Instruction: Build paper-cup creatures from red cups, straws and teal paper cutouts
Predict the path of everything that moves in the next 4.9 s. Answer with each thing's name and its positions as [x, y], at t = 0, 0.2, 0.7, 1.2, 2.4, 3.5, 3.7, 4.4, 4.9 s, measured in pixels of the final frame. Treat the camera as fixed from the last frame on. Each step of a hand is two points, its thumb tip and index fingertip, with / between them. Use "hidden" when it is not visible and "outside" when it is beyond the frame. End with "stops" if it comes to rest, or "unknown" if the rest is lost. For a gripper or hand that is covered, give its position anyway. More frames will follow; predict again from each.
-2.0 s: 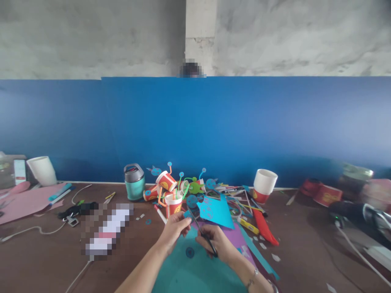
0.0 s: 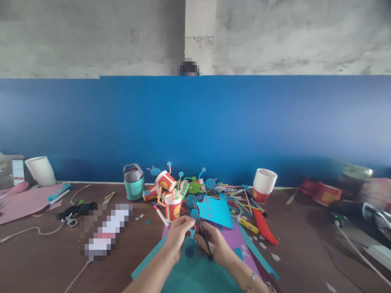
small teal paper cutout: [194, 214] [194, 214] [193, 214] [194, 216] [194, 218] [195, 219] [195, 220] [194, 222] [194, 223]

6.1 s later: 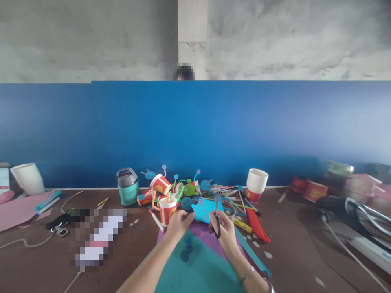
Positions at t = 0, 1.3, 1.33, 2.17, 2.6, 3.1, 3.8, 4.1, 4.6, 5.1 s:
black-handled scissors: [218, 220] [207, 224] [207, 223] [207, 222] [208, 221] [208, 223] [209, 223] [209, 222] [209, 220] [211, 218]
teal paper sheet: [208, 210] [202, 191] [202, 191] [199, 192] [201, 191] [205, 194] [206, 196] [208, 198] [210, 199] [214, 202]
right hand: [208, 214]/[210, 218] [197, 225]/[200, 228] [198, 225]/[200, 228] [196, 223]/[202, 228] [197, 224]/[205, 229] [199, 223]/[203, 228] [199, 223]/[203, 228] [199, 224]/[204, 229] [201, 222]/[205, 230] [204, 218]/[210, 229]

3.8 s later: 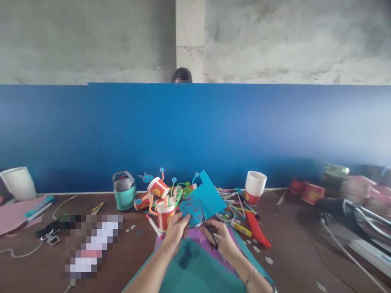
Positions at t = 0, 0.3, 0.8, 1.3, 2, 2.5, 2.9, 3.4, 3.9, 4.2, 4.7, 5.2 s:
black-handled scissors: [208, 227] [208, 227] [208, 225] [210, 222] [212, 222] [205, 241] [206, 231] [206, 230] [206, 231] [206, 231] [207, 226] [205, 228]
teal paper sheet: [205, 199] [207, 201] [208, 202] [212, 206] [215, 217] stops
teal paper piece with red drawings: hidden hidden hidden [197, 214] [196, 220] [186, 199] [194, 209] [195, 208] [195, 208] [195, 210] [195, 217] [189, 212]
left hand: [193, 213]/[190, 224] [195, 215]/[191, 226] [195, 217]/[190, 228] [198, 220]/[191, 229] [194, 214]/[190, 219] [184, 207]/[180, 211] [193, 214]/[187, 217] [194, 213]/[187, 217] [193, 213]/[187, 217] [196, 216]/[190, 219] [200, 218]/[193, 221] [195, 215]/[192, 219]
right hand: [198, 228]/[202, 233] [197, 229]/[203, 234] [199, 226]/[204, 234] [202, 222]/[208, 234] [206, 224]/[209, 230] [197, 244]/[201, 247] [198, 234]/[200, 238] [198, 236]/[199, 238] [197, 236]/[201, 242] [197, 236]/[203, 242] [200, 229]/[202, 235] [197, 232]/[199, 236]

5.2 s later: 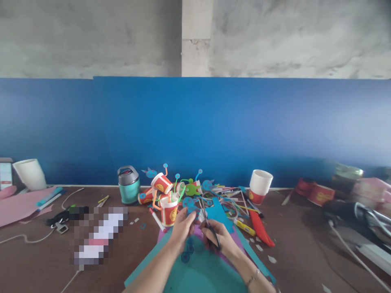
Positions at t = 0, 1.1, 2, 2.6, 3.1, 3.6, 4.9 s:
left hand: [198, 211]/[195, 215] [199, 212]/[197, 220] [201, 212]/[199, 221] [200, 212]/[198, 222] [200, 211]/[195, 221] [199, 212]/[195, 223] [201, 218]/[195, 224]

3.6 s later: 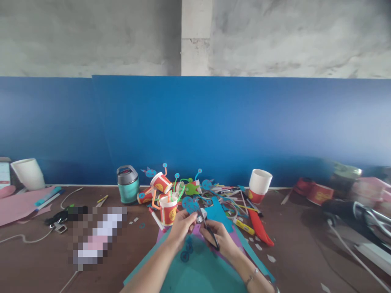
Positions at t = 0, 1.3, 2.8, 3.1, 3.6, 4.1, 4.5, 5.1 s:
black-handled scissors: [207, 226] [208, 227] [214, 219] [215, 217] [207, 228] stops
teal paper piece with red drawings: [192, 208] [197, 213] [202, 219] [204, 216] [195, 208] [195, 209] stops
left hand: [198, 212]/[194, 222] [201, 218]/[194, 224] [202, 222]/[198, 223] [204, 219]/[198, 224] [197, 210]/[191, 217] stops
right hand: [197, 228]/[200, 234] [200, 232]/[204, 236] [205, 221]/[208, 224] [207, 218]/[211, 224] [199, 233]/[200, 235] [198, 232]/[201, 235] [199, 232]/[202, 235] [199, 232]/[203, 237]

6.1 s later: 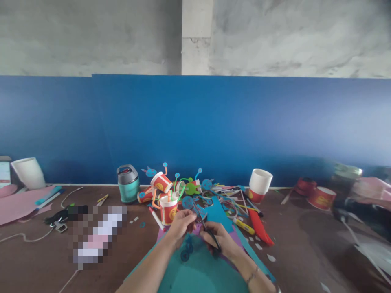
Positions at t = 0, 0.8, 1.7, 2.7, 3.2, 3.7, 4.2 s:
black-handled scissors: [206, 228] [206, 228] [207, 231] [210, 224] [211, 221] stops
teal paper piece with red drawings: [197, 213] [197, 216] [197, 219] [199, 226] [199, 230] [198, 217] [199, 211]
left hand: [199, 214]/[193, 220] [199, 217]/[194, 223] [197, 222]/[192, 223] [196, 226]/[192, 224] [196, 235]/[197, 238] [198, 219]/[198, 225] [201, 215]/[196, 221]
right hand: [198, 232]/[202, 237] [198, 233]/[202, 237] [200, 236]/[206, 243] [203, 227]/[206, 232] [204, 223]/[207, 228] stops

